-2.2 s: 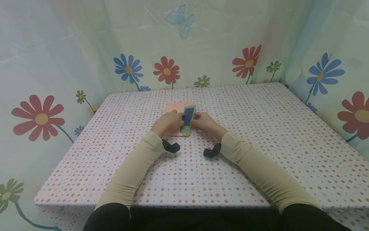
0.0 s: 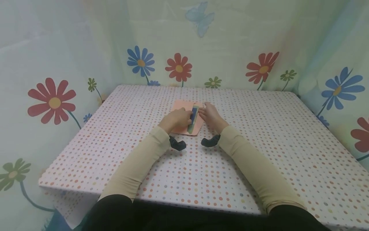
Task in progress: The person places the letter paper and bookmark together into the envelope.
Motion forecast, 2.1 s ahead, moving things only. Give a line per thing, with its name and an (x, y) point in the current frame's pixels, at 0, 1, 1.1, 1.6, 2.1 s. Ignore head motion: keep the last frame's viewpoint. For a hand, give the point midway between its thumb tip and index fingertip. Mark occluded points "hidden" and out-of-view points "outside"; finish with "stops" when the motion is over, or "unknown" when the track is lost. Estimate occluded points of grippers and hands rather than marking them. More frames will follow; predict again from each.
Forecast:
right hand: (214, 103) (209, 115) stops

